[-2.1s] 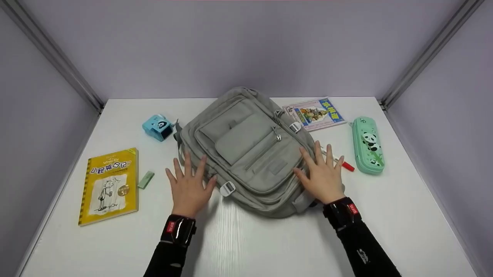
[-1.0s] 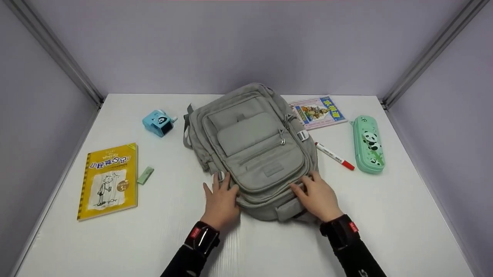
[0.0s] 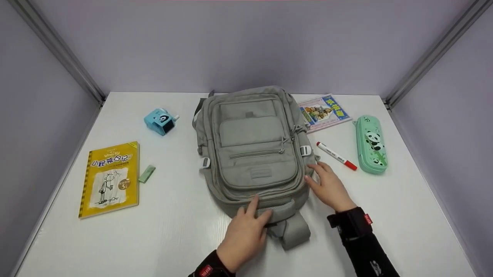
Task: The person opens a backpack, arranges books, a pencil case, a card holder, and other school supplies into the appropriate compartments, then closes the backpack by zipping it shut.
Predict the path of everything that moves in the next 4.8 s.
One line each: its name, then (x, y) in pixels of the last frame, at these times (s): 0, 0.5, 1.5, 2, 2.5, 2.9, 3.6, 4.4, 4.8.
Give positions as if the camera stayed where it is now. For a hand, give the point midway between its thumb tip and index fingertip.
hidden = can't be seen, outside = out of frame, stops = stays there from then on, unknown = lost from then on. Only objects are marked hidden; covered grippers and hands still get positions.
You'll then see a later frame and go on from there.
gray backpack: (253, 152) (251, 151) (243, 152) (243, 151) (244, 147) (250, 145) stops
left hand: (265, 217) (247, 216) (234, 201) (259, 223) (238, 210) (225, 200) (264, 204) (260, 205) (241, 209)
right hand: (306, 173) (295, 194) (287, 175) (296, 160) (291, 171) (285, 183) stops

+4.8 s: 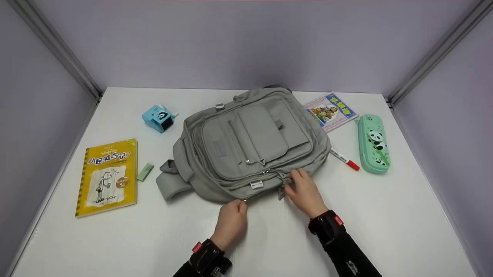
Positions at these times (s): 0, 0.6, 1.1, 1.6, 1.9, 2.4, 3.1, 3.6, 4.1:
left hand: (241, 209) (220, 206) (222, 206) (201, 199) (194, 196) (185, 195) (204, 193) (207, 194) (196, 184)
right hand: (286, 183) (295, 176) (237, 199) (246, 204) (254, 208) (266, 201) (300, 174) (244, 192) (251, 200)

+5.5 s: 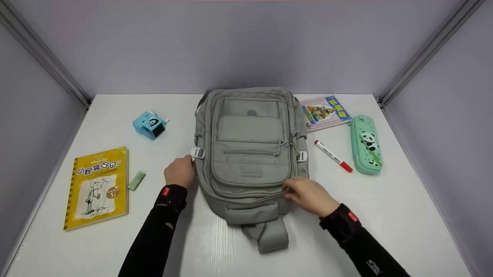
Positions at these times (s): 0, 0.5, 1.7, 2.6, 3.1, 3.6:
yellow book: (98, 187) (98, 187) (98, 187) (97, 185) (86, 194) hidden
left hand: (189, 165) (183, 181) (113, 201) (84, 218) (60, 216) unknown
right hand: (283, 194) (300, 180) (308, 115) stops

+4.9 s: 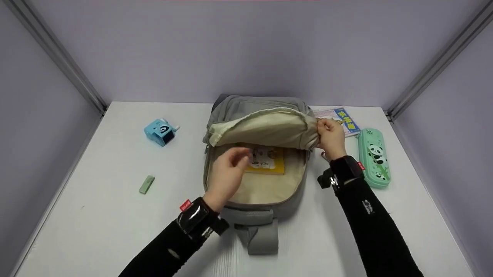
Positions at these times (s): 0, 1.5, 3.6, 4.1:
left hand: (246, 152) (216, 183) stops
right hand: (315, 125) (320, 143) unknown

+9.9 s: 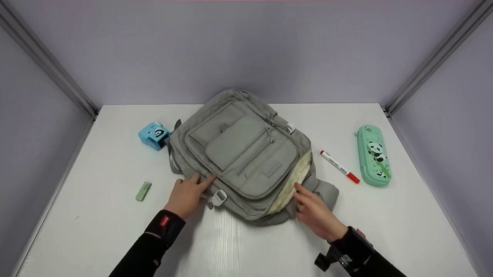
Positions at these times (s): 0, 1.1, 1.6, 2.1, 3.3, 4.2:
left hand: (211, 187) (217, 188) (217, 189) (217, 189) (216, 190) (278, 215)
right hand: (295, 189) (229, 220) (226, 209) (251, 215) (313, 194) (310, 191)

